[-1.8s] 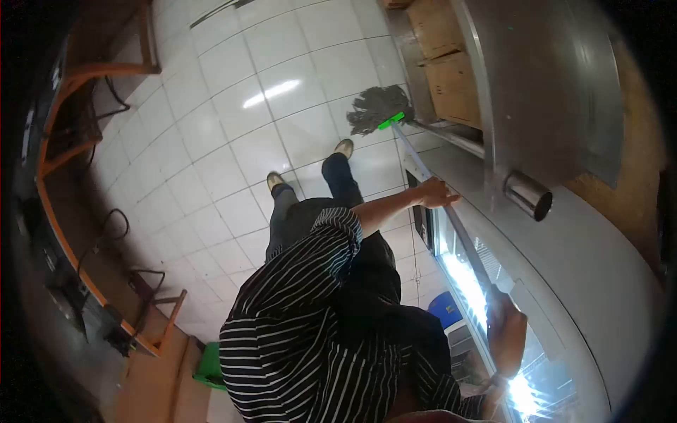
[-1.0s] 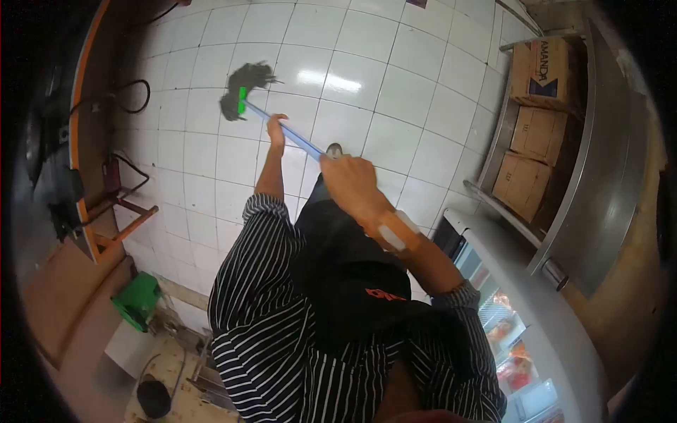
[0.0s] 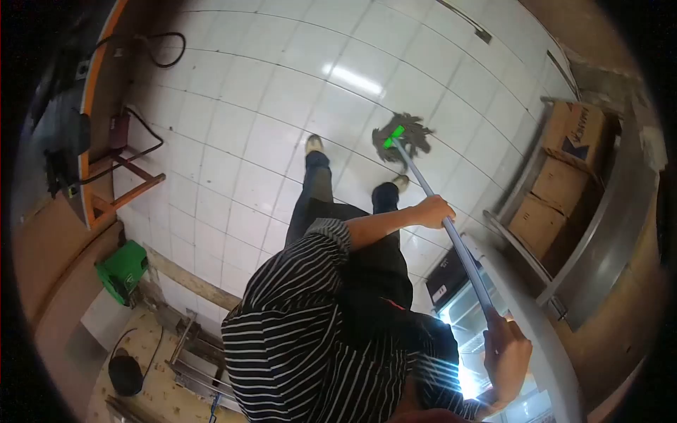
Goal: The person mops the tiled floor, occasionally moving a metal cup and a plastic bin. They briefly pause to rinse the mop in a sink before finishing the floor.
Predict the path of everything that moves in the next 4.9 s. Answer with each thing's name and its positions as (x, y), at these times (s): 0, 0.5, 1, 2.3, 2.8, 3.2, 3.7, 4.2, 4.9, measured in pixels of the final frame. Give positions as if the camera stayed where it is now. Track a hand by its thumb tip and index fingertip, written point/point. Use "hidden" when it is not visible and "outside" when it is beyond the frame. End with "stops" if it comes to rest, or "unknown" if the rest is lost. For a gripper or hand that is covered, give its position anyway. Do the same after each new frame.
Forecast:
string mop with blue handle and green clamp: (436, 203) (251, 129) (405, 255) (331, 269) (433, 273) (445, 317) (502, 296) (511, 320) (515, 300)
left hand: (445, 225)/(450, 223) (269, 128)/(260, 129) (416, 250)/(409, 246) (336, 261)/(333, 253) (425, 266)/(428, 257) (429, 299)/(426, 294) (479, 281)/(480, 278) (482, 299)/(484, 294) (492, 283)/(496, 280)
right hand: (496, 338)/(497, 310) (301, 181)/(294, 160) (428, 365)/(438, 350) (313, 376)/(323, 373) (391, 317)/(402, 313) (426, 386)/(433, 383) (505, 344)/(509, 346) (522, 385)/(514, 383) (505, 362)/(505, 363)

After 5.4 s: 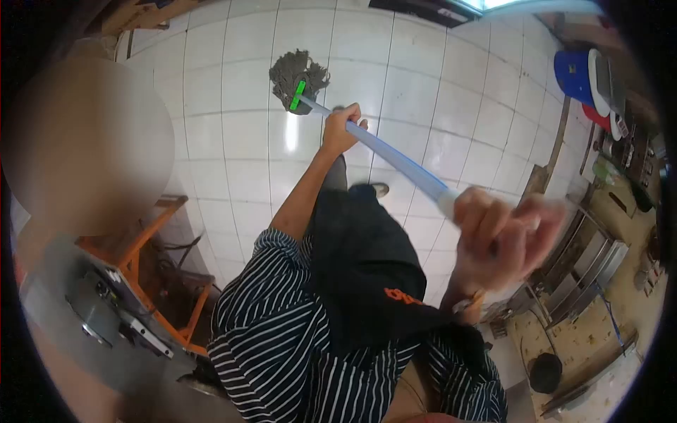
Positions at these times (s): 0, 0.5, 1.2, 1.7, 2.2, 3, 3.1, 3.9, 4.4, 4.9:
string mop with blue handle and green clamp: (354, 130) (357, 246) (407, 225) (520, 220) (552, 221) (599, 247) (601, 251) (599, 293) (590, 281) (581, 324)
left hand: (366, 122)/(352, 121) (347, 229)/(342, 226) (414, 241)/(405, 244) (503, 242)/(499, 243) (544, 232)/(543, 233) (592, 251)/(591, 251) (592, 258)/(591, 259) (598, 293)/(596, 293) (588, 282)/(585, 284) (578, 305)/(576, 297)
right hand: (515, 220)/(521, 215) (394, 252)/(394, 237) (450, 338)/(450, 337) (478, 337)/(475, 330) (592, 304)/(591, 301) (609, 274)/(608, 271) (611, 272)/(609, 269) (611, 265)/(609, 264) (625, 258)/(629, 246) (619, 345)/(617, 343)

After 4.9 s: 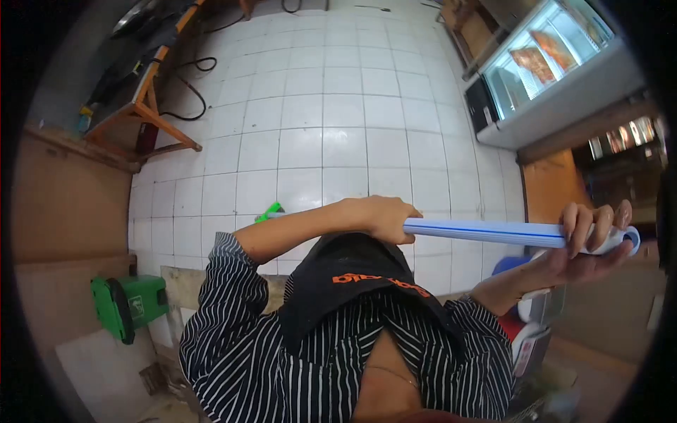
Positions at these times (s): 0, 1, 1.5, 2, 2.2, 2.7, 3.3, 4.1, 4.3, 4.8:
string mop with blue handle and green clamp: (423, 226) (440, 10) outside (286, 6) (261, 9) outside outside (251, 9) (283, 10) outside
left hand: (410, 237)/(415, 223) (459, 45)/(457, 44) (386, 23)/(384, 23) (294, 20)/(294, 18) (261, 26)/(261, 25) (331, 8)/(328, 8) outside (257, 26)/(256, 25) (291, 29)/(294, 25) (300, 10)/(302, 8)
right hand: (630, 252)/(619, 228) outside outside outside outside outside outside outside outside outside

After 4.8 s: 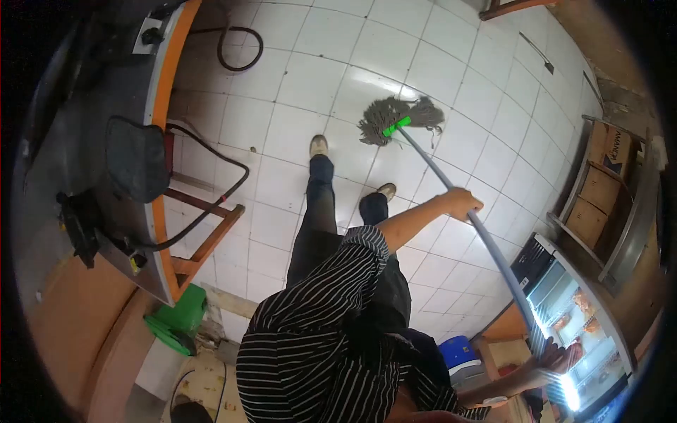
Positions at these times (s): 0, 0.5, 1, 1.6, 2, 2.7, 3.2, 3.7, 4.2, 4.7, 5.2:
string mop with blue handle and green clamp: (468, 210) (293, 94) (304, 130) (408, 211) (314, 90) (323, 154) (332, 201) (250, 157) (384, 277) (333, 251) (260, 209)
left hand: (467, 219)/(471, 213) (316, 100)/(311, 95) (308, 129)/(305, 125) (424, 232)/(419, 223) (334, 101)/(327, 96) (329, 156)/(330, 152) (348, 215)/(349, 207) (266, 157)/(266, 150) (391, 290)/(398, 288) (351, 250)/(352, 241) (265, 199)/(268, 193)
right hand: (566, 349)/(569, 345) (447, 153)/(459, 156) (406, 182)/(412, 187) (503, 347)/(510, 338) (439, 157)/(448, 152) (395, 255)/(393, 238) (387, 327)/(393, 311) (296, 245)/(301, 226) (411, 396)/(419, 387) (390, 368)/(402, 361) (310, 284)/(313, 268)

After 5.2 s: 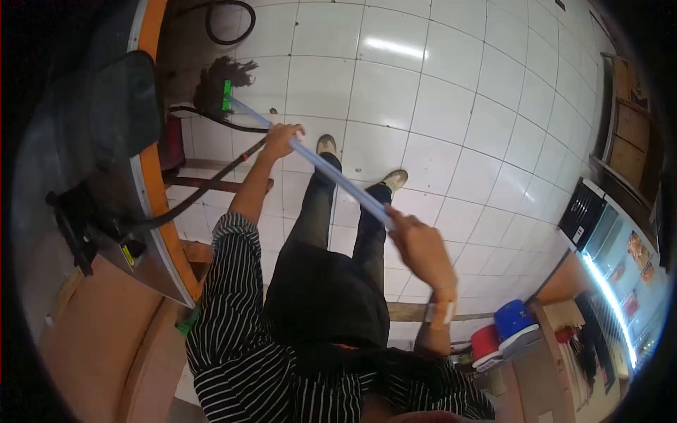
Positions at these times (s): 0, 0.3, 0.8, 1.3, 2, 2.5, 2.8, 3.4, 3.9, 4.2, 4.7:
string mop with blue handle and green clamp: (296, 145) (439, 217) (471, 224) (266, 121) (336, 148) (329, 152) (439, 220) (381, 166) (366, 142) (523, 236) (571, 256)
left hand: (299, 145)/(302, 136) (440, 215)/(449, 214) (475, 238)/(483, 232) (285, 121)/(286, 114) (336, 153)/(351, 150) (332, 155)/(340, 150) (436, 225)/(450, 224) (389, 175)/(398, 168) (346, 129)/(347, 125) (496, 227)/(504, 223) (555, 257)/(555, 253)
right hand: (392, 235)/(393, 209) (520, 345)/(528, 330) (528, 406)/(544, 393) (362, 212)/(374, 197) (447, 281)/(453, 264) (429, 296)/(434, 281) (504, 391)/(510, 379) (500, 390)/(515, 371) (513, 286)/(504, 284) (581, 363)/(576, 362) (604, 365)/(603, 366)

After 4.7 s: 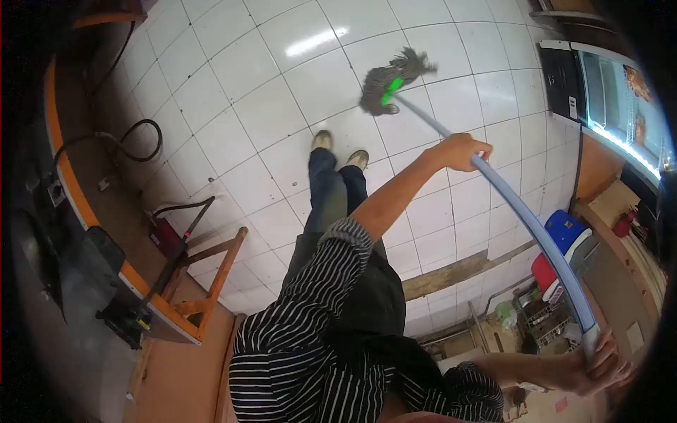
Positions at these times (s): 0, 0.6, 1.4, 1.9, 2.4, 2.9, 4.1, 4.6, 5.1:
string mop with blue handle and green clamp: (476, 161) (342, 131) (631, 172) hidden hidden hidden (615, 144) (552, 144) (523, 151)
stainless steel cup: hidden hidden hidden hidden hidden hidden (552, 118) (454, 285) (304, 370)
left hand: (485, 168)/(481, 161) (325, 136)/(314, 137) (466, 124)/(465, 100) (583, 47)/(583, 38) unknown
right hand: (620, 358)/(619, 359) (531, 199)/(538, 210) (627, 255)/(623, 266) unknown

